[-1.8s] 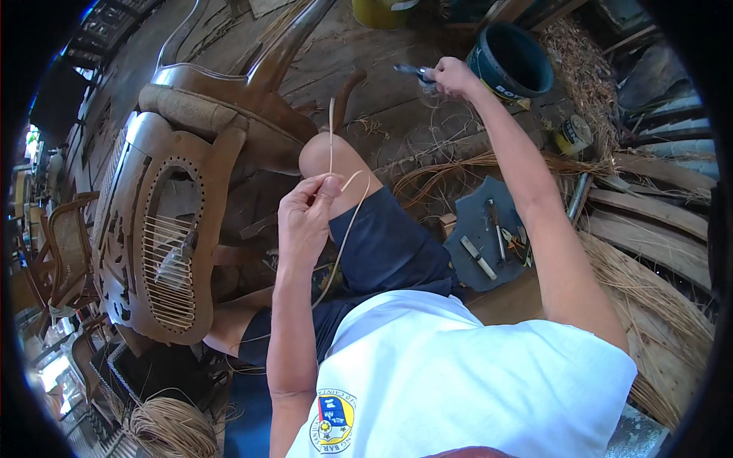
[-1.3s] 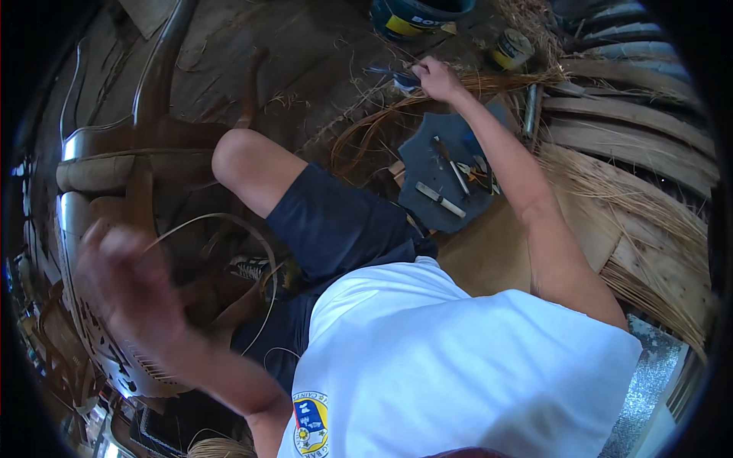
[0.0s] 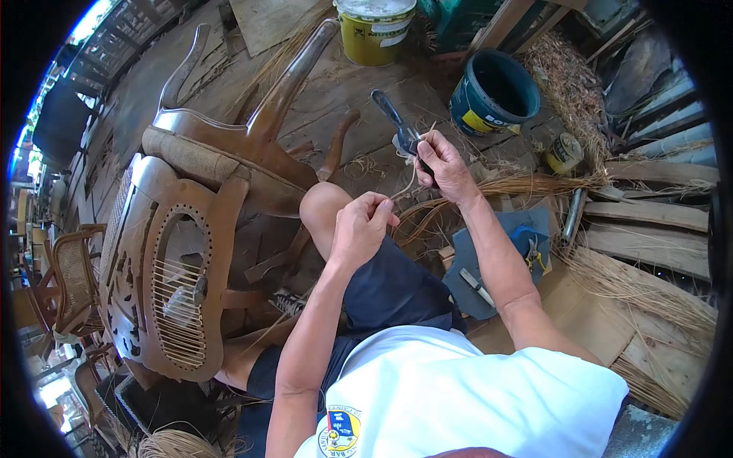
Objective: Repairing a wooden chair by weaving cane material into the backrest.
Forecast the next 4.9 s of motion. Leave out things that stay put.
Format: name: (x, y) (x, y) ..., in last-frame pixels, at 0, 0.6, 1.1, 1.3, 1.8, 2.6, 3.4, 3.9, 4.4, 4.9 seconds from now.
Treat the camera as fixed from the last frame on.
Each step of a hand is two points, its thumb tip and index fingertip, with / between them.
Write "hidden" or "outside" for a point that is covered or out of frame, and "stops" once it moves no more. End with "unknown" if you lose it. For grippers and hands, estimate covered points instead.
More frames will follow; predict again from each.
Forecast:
thin cane strip: (403, 191) (401, 143) (390, 144) (382, 179) (233, 287) (399, 283) (292, 174) (430, 230) (393, 264) (397, 291)
dark metal spokeshave: (407, 136) (381, 153) (369, 158) (386, 146) (466, 152) (470, 186) (504, 257) (515, 257) hidden hidden
left hand: (390, 203)/(391, 209) (393, 170)/(394, 179) (386, 169)/(382, 181) (375, 203)/(370, 219) (250, 320)/(256, 312) (409, 189)/(414, 183) (342, 109)/(339, 109) (415, 245)/(415, 245) (296, 341)/(297, 343) (272, 378)/(268, 362)
right hand: (423, 143)/(421, 149) (396, 157)/(400, 167) (385, 153)/(392, 170) (399, 135)/(399, 150) (467, 147)/(473, 150) (480, 179)/(472, 186) (513, 265)/(512, 268) (458, 228)/(438, 225) (468, 201)/(470, 203) (464, 199)/(466, 203)

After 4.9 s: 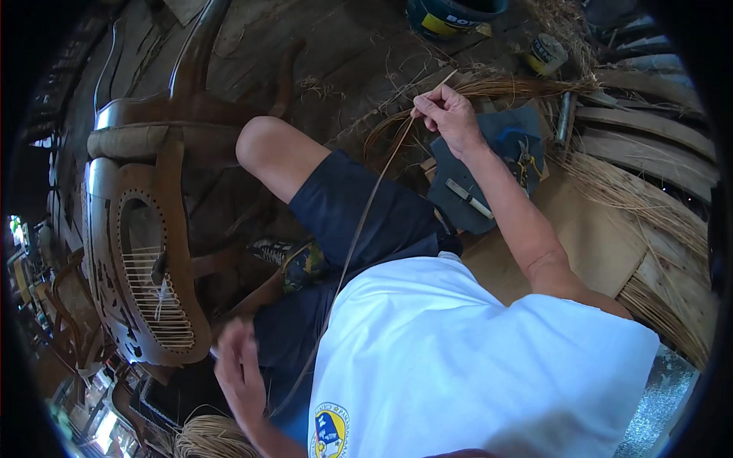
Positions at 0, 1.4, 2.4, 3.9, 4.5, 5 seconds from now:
thin cane strip: (364, 218) (349, 209) (319, 94) (266, 225) (278, 230) (296, 176)
knife with a pale handle: (468, 198) (430, 137) (366, 145) hidden (466, 179) (466, 179)
left hand: (254, 349)/(246, 332) (356, 135)/(356, 139) (302, 118)/(308, 110) (272, 225)/(273, 220) (275, 315)/(278, 309) (275, 364)/(278, 360)
right hand: (418, 98)/(422, 102) (425, 143)/(427, 142) (334, 82)/(351, 131) (277, 209)/(260, 197) (315, 116)/(316, 110) outside

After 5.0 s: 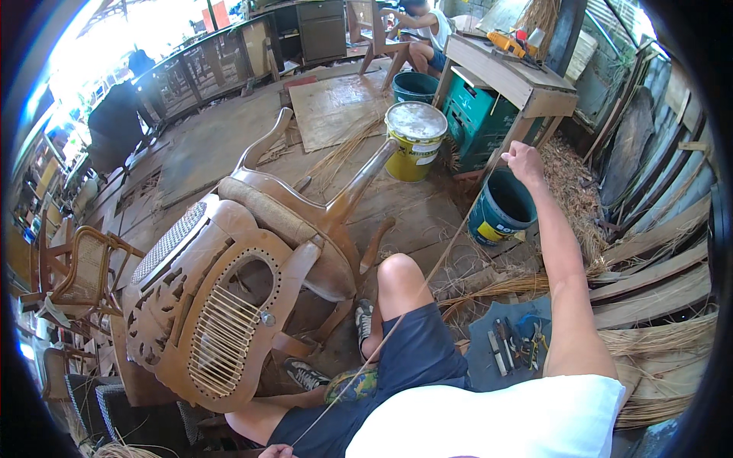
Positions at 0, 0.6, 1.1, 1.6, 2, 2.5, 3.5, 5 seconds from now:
thin cane strip: (407, 309) (385, 311) (334, 343) (347, 352) (347, 324) (369, 351) (370, 315) (412, 338)
left hand: (288, 452)/(291, 451) (315, 409)/(317, 409) (292, 423)/(294, 425) (338, 365)/(341, 366) (292, 421)/(295, 423) (356, 364)/(358, 362) (365, 328)/(363, 321) (399, 369)/(399, 369)
right hand: (503, 154)/(512, 156) (406, 188)/(407, 174) (378, 268)/(379, 264) (341, 333)/(331, 324) (390, 242)/(393, 238) (372, 340)/(366, 335) (378, 333)/(378, 330) (521, 347)/(523, 343)

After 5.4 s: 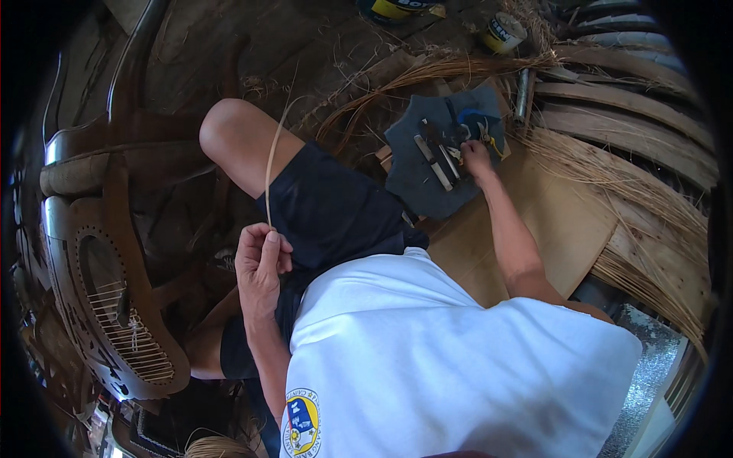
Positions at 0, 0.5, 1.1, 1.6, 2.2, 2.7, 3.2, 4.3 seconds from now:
thin cane strip: (269, 177) (275, 89) (129, 109) (205, 39) (248, 54) (302, 32) (296, 41) (192, 251)
dark metal spokeshave: (456, 153) (361, 95) (324, 69) (285, 72) (278, 89) (269, 79) (260, 93) (394, 30)
left hand: (273, 232)/(276, 231) (355, 128)/(345, 107) (254, 111)/(245, 100) (272, 92)/(268, 84) (247, 116)/(253, 112) (288, 103)/(293, 111) (282, 111)/(284, 118) (228, 330)/(238, 327)
right hand: (459, 143)/(462, 143) (377, 118)/(374, 122) (349, 81)/(338, 101) (313, 62)/(313, 75) (304, 75)/(309, 82) (297, 79)/(305, 80) (280, 90)/(291, 99) (405, 20)/(410, 34)

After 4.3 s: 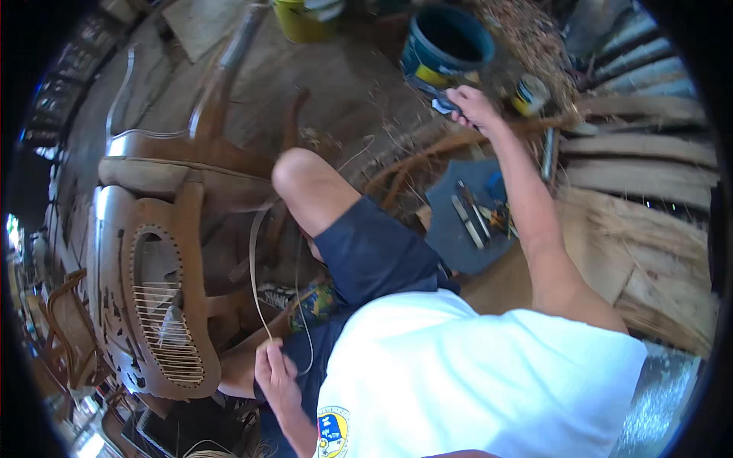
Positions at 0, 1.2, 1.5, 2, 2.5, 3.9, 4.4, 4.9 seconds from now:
thin cane strip: (253, 269) (303, 182) (296, 121) (301, 199) (221, 195) (273, 192) (300, 158) (295, 181)
dark metal spokeshave: (442, 102) (397, 127) (311, 180) (290, 212) (302, 175) (289, 177) (306, 174) (289, 204)
left hand: (272, 344)/(282, 344) (330, 197)/(333, 201) (324, 205)/(314, 186) (305, 242)/(298, 231) (258, 218)/(260, 216) (291, 203)/(295, 193) (305, 213)/(305, 206) (291, 216)/(297, 215)
right hand: (451, 92)/(454, 104) (421, 128)/(425, 130) (329, 183)/(330, 192) (310, 228)/(312, 225) (313, 177)/(315, 181) (309, 186)/(299, 175) (316, 188)/(316, 193) (303, 206)/(306, 202)

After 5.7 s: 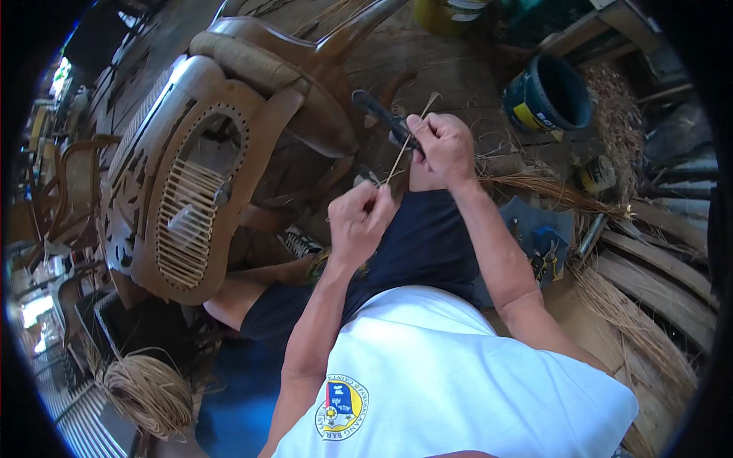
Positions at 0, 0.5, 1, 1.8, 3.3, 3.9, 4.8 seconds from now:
thin cane strip: (396, 163) (311, 282) (290, 194) (315, 242) (302, 208) (360, 116) (343, 181)
dark metal spokeshave: (401, 131) (570, 118) (523, 251) hidden (520, 247) stops
left hand: (385, 190)/(372, 211) (261, 318)/(268, 325) (302, 250)/(304, 242) (272, 260)/(277, 253) (139, 334)/(139, 322) (226, 199)/(228, 186) (354, 200)/(355, 196)
right hand: (411, 119)/(416, 142) (573, 110)/(569, 124) (532, 248)/(531, 255) (367, 226)/(365, 226) (465, 135)/(466, 129) (522, 253)/(525, 254) (526, 264)/(550, 251)

